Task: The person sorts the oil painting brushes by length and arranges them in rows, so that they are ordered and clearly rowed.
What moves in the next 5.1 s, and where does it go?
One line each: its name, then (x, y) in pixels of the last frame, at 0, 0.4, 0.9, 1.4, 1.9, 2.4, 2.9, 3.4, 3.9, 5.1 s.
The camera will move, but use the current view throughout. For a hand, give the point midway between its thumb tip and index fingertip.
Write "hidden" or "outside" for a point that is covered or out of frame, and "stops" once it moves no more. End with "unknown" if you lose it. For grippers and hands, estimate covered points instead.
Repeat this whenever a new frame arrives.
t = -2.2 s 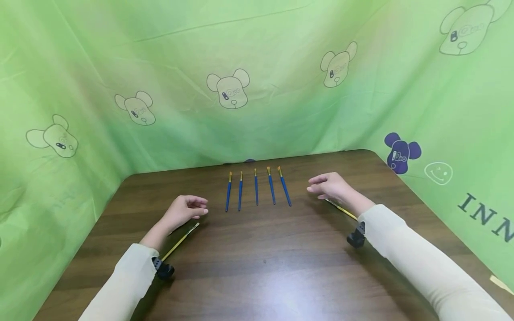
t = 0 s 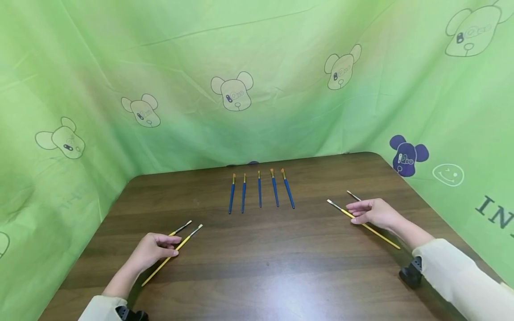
thin yellow paintbrush: (172, 256) (172, 256) (172, 256) (176, 253) (187, 249) (210, 247) (232, 245) (250, 246) (256, 249) (259, 252)
thin yellow paintbrush: (363, 225) (363, 225) (364, 224) (363, 223) (347, 225) (330, 233) (309, 238) (293, 244) (289, 246) (287, 248)
left hand: (194, 247) (194, 248) (193, 248) (199, 245) (209, 240) (229, 237) (251, 235) (267, 237) (273, 239) (274, 241)
right hand: (361, 215) (362, 216) (363, 217) (362, 215) (348, 216) (333, 224) (312, 227) (300, 233) stops

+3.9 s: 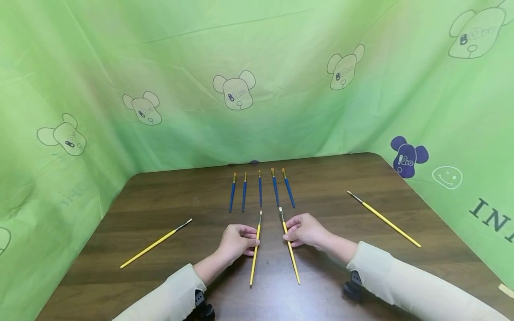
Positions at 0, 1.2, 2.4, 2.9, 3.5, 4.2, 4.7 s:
left hand: (273, 238) (274, 240) (275, 240) (274, 240) (260, 233) (223, 227) (196, 220)
right hand: (297, 234) (297, 236) (297, 235) (297, 234) (304, 230) (335, 214) (363, 204)

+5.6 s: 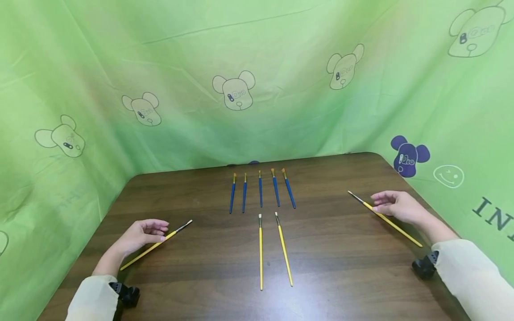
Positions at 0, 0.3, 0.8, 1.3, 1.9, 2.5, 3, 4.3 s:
thick yellow paintbrush: (157, 244) (157, 244) (157, 246) (157, 245) (159, 244) (171, 243) (185, 243) (221, 252)
thick yellow paintbrush: (385, 218) (385, 218) (385, 219) (385, 220) (384, 219) (371, 218) (356, 221) (321, 241)
left hand: (180, 231) (182, 235) (183, 239) (183, 239) (184, 237) (195, 234) (207, 232) (239, 238)
right hand: (384, 203) (385, 205) (384, 209) (385, 211) (384, 211) (372, 209) (358, 212) (325, 229)

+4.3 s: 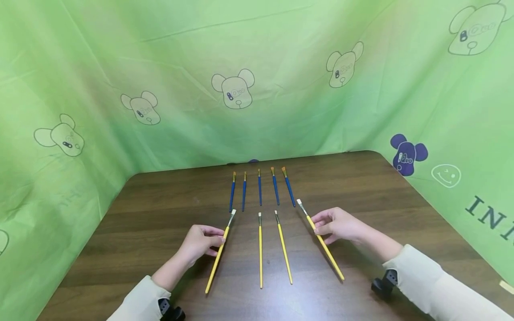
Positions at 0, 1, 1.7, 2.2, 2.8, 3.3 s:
thick yellow paintbrush: (221, 251) (236, 255) (238, 255) stops
thick yellow paintbrush: (320, 240) (313, 249) stops
left hand: (238, 237) (252, 241) stops
right hand: (325, 228) (320, 238) stops

